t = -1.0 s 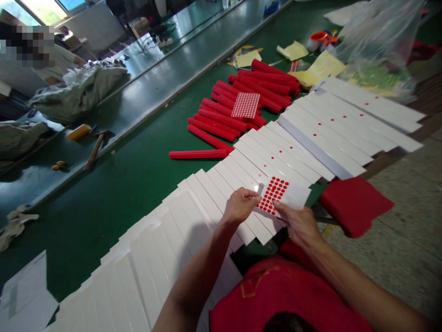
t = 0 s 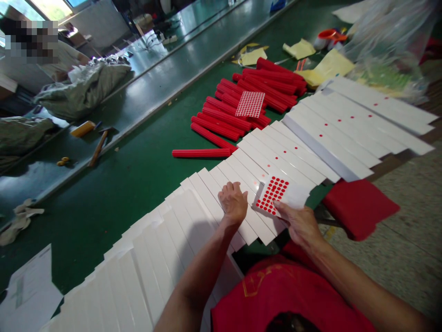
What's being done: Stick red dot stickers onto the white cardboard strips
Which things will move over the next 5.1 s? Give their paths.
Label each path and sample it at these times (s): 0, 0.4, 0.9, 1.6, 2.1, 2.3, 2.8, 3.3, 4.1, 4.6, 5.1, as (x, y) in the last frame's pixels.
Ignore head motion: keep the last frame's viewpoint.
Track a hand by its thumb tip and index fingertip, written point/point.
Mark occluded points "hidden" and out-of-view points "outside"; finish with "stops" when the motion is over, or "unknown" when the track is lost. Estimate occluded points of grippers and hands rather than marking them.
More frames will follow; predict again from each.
sheet of red dot stickers: (278, 197) (277, 197) (275, 198) (273, 198) (259, 202) (244, 210) (225, 222) (251, 208) (264, 202) (256, 199) (247, 212)
red dot sticker: hidden hidden hidden hidden hidden hidden hidden (219, 220) (222, 208) (224, 202) (224, 202)
left hand: (245, 192)/(240, 187) (253, 201)/(255, 205) (236, 197)/(238, 201) (235, 198)/(232, 198) (196, 223)/(189, 219) (187, 241)/(189, 238) (209, 245)/(213, 242) (215, 222)/(217, 225) (222, 200)/(222, 201) (242, 215)/(238, 208) (237, 218)/(239, 208)
right hand: (274, 201)/(279, 197) (272, 202)/(277, 198) (271, 202)/(275, 198) (268, 202)/(273, 197) (255, 210)/(260, 202) (240, 217)/(244, 210) (219, 232)/(224, 223) (244, 219)/(250, 212) (257, 210)/(263, 205) (249, 207)/(255, 203) (263, 195)/(257, 194)

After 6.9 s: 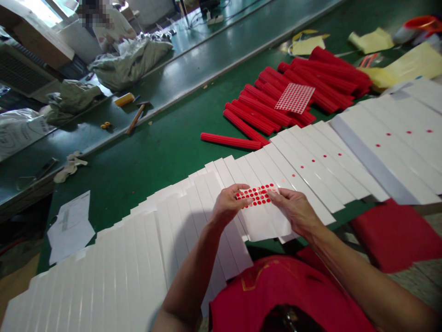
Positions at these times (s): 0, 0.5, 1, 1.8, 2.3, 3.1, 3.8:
sheet of red dot stickers: (262, 208) (261, 213) (262, 220) (268, 224) (268, 225) (239, 250) (242, 257)
left hand: (253, 200)/(249, 190) (249, 188)/(250, 188) (257, 192)/(258, 192) (232, 190)/(234, 195) (234, 189)/(233, 187) (213, 231)/(218, 230) (221, 221)/(223, 223)
right hand: (268, 194)/(267, 195) (266, 196)/(269, 207) (261, 200)/(266, 211) (269, 202)/(273, 213) (269, 203)/(272, 213) (232, 227)/(236, 235) (232, 235)/(244, 242)

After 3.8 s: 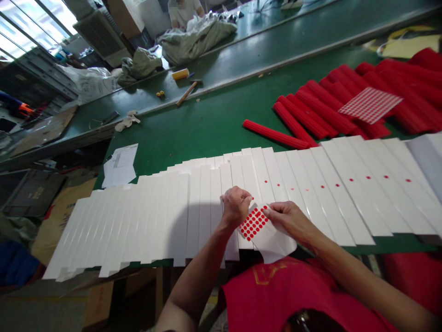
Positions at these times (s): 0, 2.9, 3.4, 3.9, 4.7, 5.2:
left hand: (249, 198)/(250, 201) (224, 193)/(225, 195) (223, 194)/(225, 196) (226, 197)/(226, 200) (243, 209)/(245, 212) (216, 204)/(217, 206)

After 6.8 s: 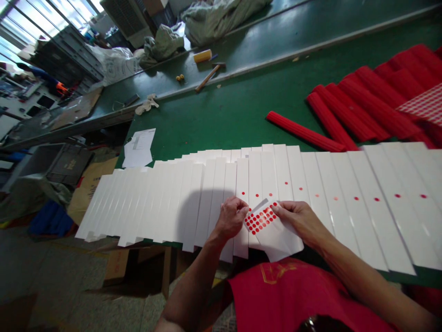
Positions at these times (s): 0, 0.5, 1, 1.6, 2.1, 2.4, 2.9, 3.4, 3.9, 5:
sheet of red dot stickers: (272, 230) (270, 228) (270, 228) (259, 185) (235, 180) (242, 179) (264, 175) (305, 226) (348, 241) outside
bunch of white cardboard strips: (287, 190) (287, 190) (287, 190) (287, 190) (259, 199) (263, 198) (268, 201) (283, 200) (357, 210) (410, 204)
red dot sticker: (248, 208) (218, 197) (216, 197) (214, 198) hidden hidden hidden hidden hidden hidden
left hand: (244, 208)/(245, 213) (214, 197)/(216, 198) (213, 196)/(208, 195) (209, 260)/(207, 254) (214, 246)/(210, 245) unknown
right hand: (271, 207)/(275, 219) (270, 207)/(273, 219) (269, 206)/(272, 217) (252, 169)/(254, 172) (224, 171)/(227, 173) (231, 169)/(232, 170) (254, 162)/(255, 165) (303, 200)/(291, 195) (371, 223)/(356, 224) outside

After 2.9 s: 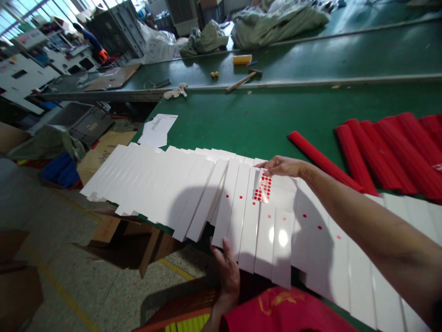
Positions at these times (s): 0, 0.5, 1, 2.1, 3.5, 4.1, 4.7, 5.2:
sheet of red dot stickers: (273, 190) (301, 253) (343, 283) outside (291, 234) (296, 245) (292, 242) (291, 246)
bunch of white cardboard strips: (269, 217) (285, 221) (358, 255) (417, 267) (366, 236) stops
left hand: (222, 242)/(214, 238) (232, 201)/(222, 188) (281, 222)/(262, 196) outside/(394, 243) (289, 210)/(292, 213) (300, 217)/(293, 222) (294, 217)/(294, 216) (293, 220)/(290, 224)
right hand: (267, 175)/(267, 178) (306, 227)/(294, 218) (373, 273)/(356, 268) outside (308, 216)/(308, 235) (305, 219)/(306, 234) (304, 221)/(304, 235) (301, 222)/(302, 238)

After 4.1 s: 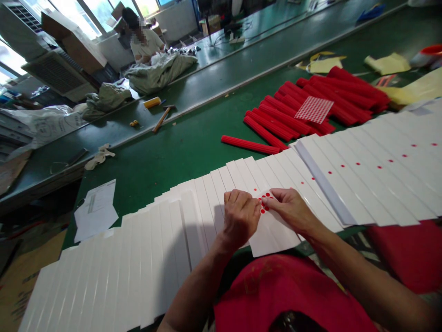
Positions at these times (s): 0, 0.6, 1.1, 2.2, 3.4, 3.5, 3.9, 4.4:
sheet of red dot stickers: (269, 224) (266, 223) (268, 226) (275, 229) (256, 220) (256, 220) (246, 199) (250, 198)
left hand: (258, 201)/(257, 208) (256, 203)/(255, 202) (257, 205)/(258, 209) (241, 192)/(243, 196) (243, 214)/(240, 197) (242, 211)/(238, 195) (231, 197)/(222, 188) (242, 203)/(232, 194)
right hand: (261, 200)/(269, 209) (262, 201)/(269, 211) (261, 203)/(270, 214) (273, 210)/(275, 216) (260, 203)/(260, 207) (260, 205)/(258, 205) (259, 205)/(255, 204) (249, 202)/(250, 195)

